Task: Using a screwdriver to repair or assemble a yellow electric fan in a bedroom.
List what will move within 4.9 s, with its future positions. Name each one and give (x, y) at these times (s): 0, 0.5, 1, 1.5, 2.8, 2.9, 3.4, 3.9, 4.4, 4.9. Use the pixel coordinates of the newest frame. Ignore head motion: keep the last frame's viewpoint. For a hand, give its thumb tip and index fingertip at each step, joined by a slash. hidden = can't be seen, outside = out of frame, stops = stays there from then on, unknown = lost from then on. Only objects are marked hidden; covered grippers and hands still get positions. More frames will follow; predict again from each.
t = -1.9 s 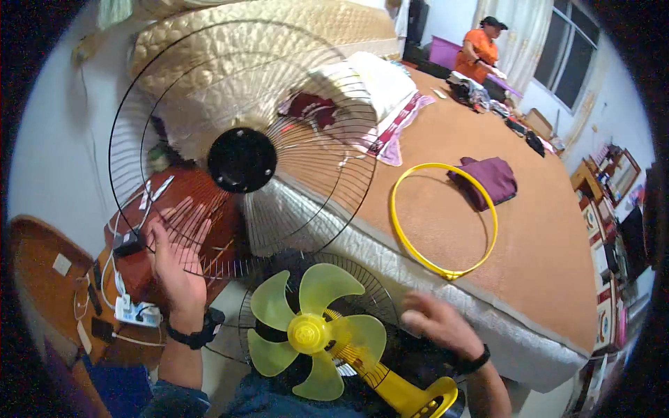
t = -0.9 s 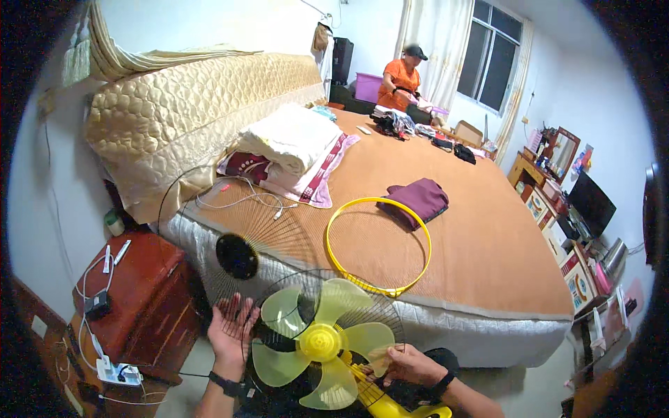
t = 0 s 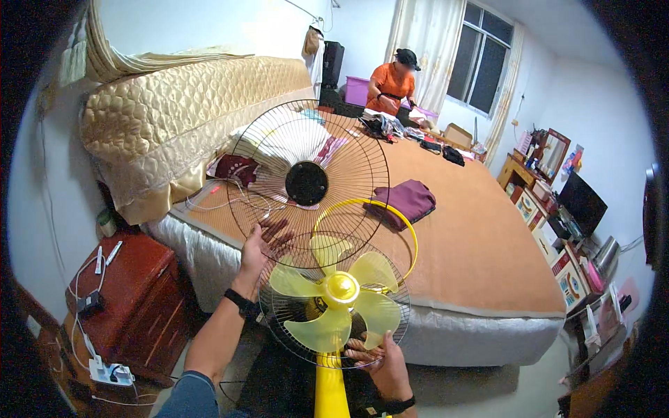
black wire front fan grille with round badge: (307, 184) (327, 182) (368, 211) (337, 319) (360, 288) (362, 289) (348, 294) (350, 297) (350, 296) (320, 307)
left hand: (257, 222)/(276, 218) (261, 213)/(280, 213) (266, 221)/(290, 219) (285, 243)/(292, 230) (295, 232)/(305, 221) (298, 232)/(308, 223) (290, 239)/(303, 235) (294, 232)/(307, 224) (304, 242)/(310, 233) (254, 255)/(255, 235)
right hand: (391, 331)/(363, 337) (460, 300)/(448, 299) (464, 270)/(433, 252) (436, 285)/(436, 268) (447, 303)/(440, 294) (446, 304)/(439, 296) (414, 318)/(417, 306) (417, 325)/(421, 310) (418, 328)/(417, 314) (400, 331)/(410, 303)

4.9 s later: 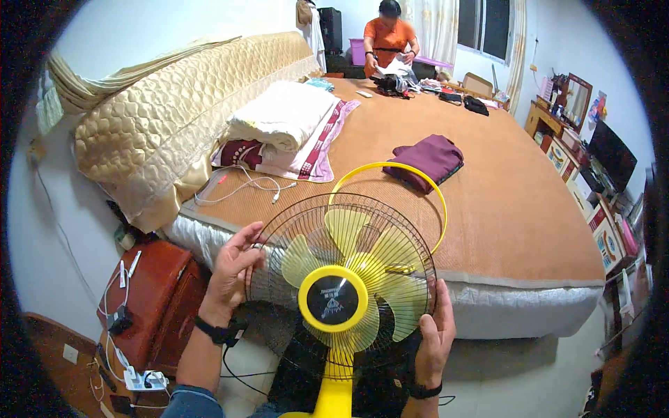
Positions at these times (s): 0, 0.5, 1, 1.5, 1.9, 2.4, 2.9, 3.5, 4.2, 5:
black wire front fan grille with round badge: (334, 296) (346, 249) (364, 205) (386, 222) (386, 260) (339, 265) (352, 270) (397, 265) (381, 286) (354, 278)
yellow electric table fan: (351, 293) (351, 293) (351, 293) (351, 293) (351, 293) (351, 293) (351, 293) (351, 293) (352, 299) (338, 300)
left hand: (257, 246)/(260, 224) (235, 236)/(243, 240) (232, 244)/(258, 250) (274, 237)/(280, 246) (291, 299)/(289, 305) (263, 313)/(265, 319) (281, 334)/(284, 338) (320, 348)/(324, 351) (277, 278)/(281, 254) (255, 279)/(274, 257)
right hand: (428, 317)/(440, 281) (455, 338)/(450, 292) (476, 264)/(451, 244) (471, 203)/(452, 202) (437, 235)/(433, 225) (403, 233)/(400, 219) (421, 265)/(428, 245) (467, 265)/(458, 254) (436, 279)/(439, 261) (423, 274)/(425, 255)

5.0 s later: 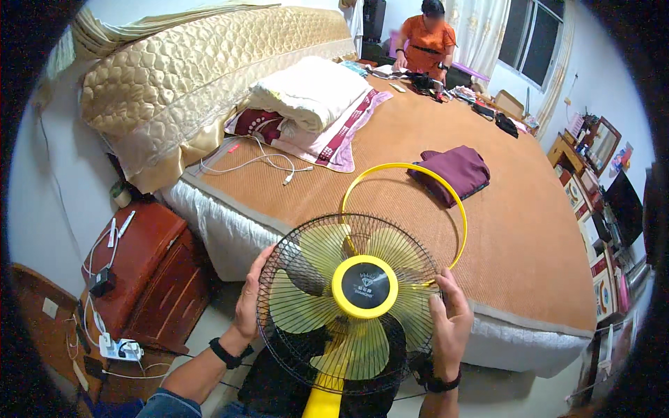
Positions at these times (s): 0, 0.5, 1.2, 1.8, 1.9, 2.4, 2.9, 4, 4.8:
black wire front fan grille with round badge: (362, 288) (362, 287) (359, 284) (370, 285) (369, 284) (379, 298) (389, 305) (376, 292) (356, 289)
yellow electric table fan: (343, 317) (352, 316) (351, 322) (353, 328) (347, 326) stops
left hand: (251, 272)/(276, 247) (257, 256)/(276, 240) (286, 221)/(303, 215) (290, 223)/(314, 215) (287, 224)/(310, 215) (289, 228)/(310, 218) (297, 233)/(323, 222) (305, 217)/(323, 217) (299, 218)/(321, 216)
right hand: (434, 298)/(440, 277) (461, 305)/(446, 289) (465, 298)/(450, 288) (457, 294)/(437, 285) (454, 291)/(436, 282) (508, 287)/(496, 263) (448, 303)/(449, 284) (447, 299)/(442, 283) (444, 287)/(437, 273)

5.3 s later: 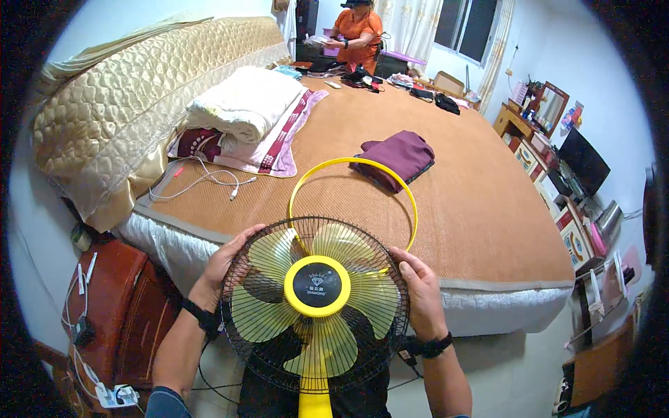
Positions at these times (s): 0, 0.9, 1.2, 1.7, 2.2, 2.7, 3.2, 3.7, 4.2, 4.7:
yellow plastic fan guard ring: (353, 216) (368, 192) (408, 155) (328, 293) (317, 302) (315, 302) (315, 304) (313, 303) (313, 306) (314, 308)
left hand: (243, 233)/(265, 226) (247, 235)/(270, 230) (244, 235)/(266, 230) (225, 226)/(265, 231) (244, 242)/(264, 230) (254, 229)/(262, 239) (258, 228)/(266, 232) (238, 243)/(253, 243) (217, 317)/(223, 315) (250, 364)/(248, 346)
right hand: (403, 263)/(393, 251) (417, 229)/(416, 236) (439, 217)/(436, 222) (419, 290)/(411, 291) (414, 289)/(405, 281) (413, 285)/(400, 282) (413, 285)/(400, 278) (414, 303)/(403, 291) (403, 343)/(402, 325) (403, 351)/(406, 329)

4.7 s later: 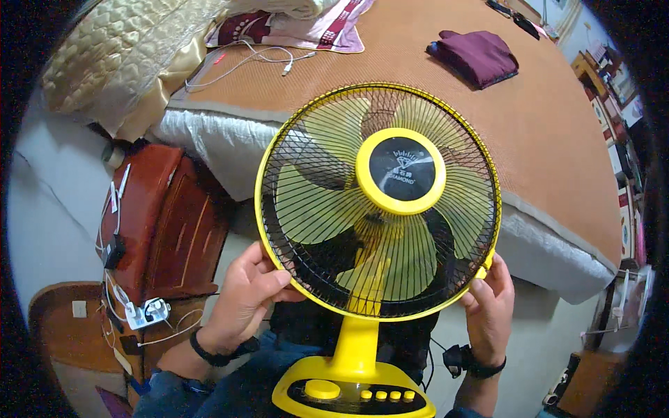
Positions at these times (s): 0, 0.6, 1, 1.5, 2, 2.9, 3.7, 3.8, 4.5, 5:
black wire front fan grille with round badge: (397, 175) (407, 171) (411, 175) (411, 174) (408, 175) (400, 176) (395, 181) (396, 181) (395, 178) (392, 173)
yellow electric table fan: (374, 231) (378, 234) (379, 234) (379, 222) stops
left hand: (290, 271)/(290, 246) (303, 280)/(307, 267) (290, 262)/(304, 267) (273, 166)/(280, 168) (303, 116)/(313, 126) (349, 86)/(372, 93) (355, 87)/(377, 96) (355, 87)/(377, 96) (355, 84)/(377, 92) (351, 79)/(375, 85)
right hand: (473, 277)/(479, 248) (468, 286)/(469, 268) (479, 275)/(467, 271) (479, 278)/(466, 275) (475, 276)/(466, 273) (474, 280)/(462, 281) (496, 226)/(482, 233) (497, 225)/(484, 229) (497, 218)/(483, 204) (493, 218)/(478, 205)

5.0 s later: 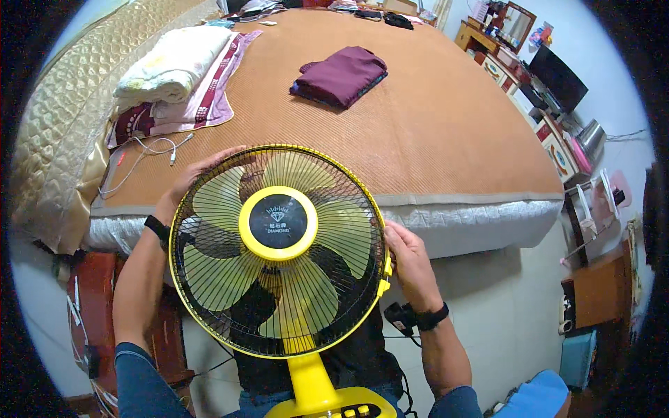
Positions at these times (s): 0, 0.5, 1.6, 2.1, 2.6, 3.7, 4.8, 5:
black wire front fan grille with round badge: (278, 227) (279, 230) (282, 232) (282, 230) (288, 228) (297, 222) (223, 244) (221, 262)
yellow electric table fan: (286, 272) (288, 275) (289, 275) (288, 276) (285, 278) (291, 275) (251, 260) (240, 270)
yellow plastic fan guard ring: (279, 252) (280, 253) (280, 253) (280, 255) (278, 255) (284, 252) (227, 231) (221, 244)
right hand: (388, 227)/(372, 221) (389, 245)/(376, 231) (384, 290)/(374, 294) (381, 296)/(372, 291) (371, 318)/(367, 313) (367, 322)/(351, 336) (330, 284)/(319, 283) (321, 295)/(324, 297)

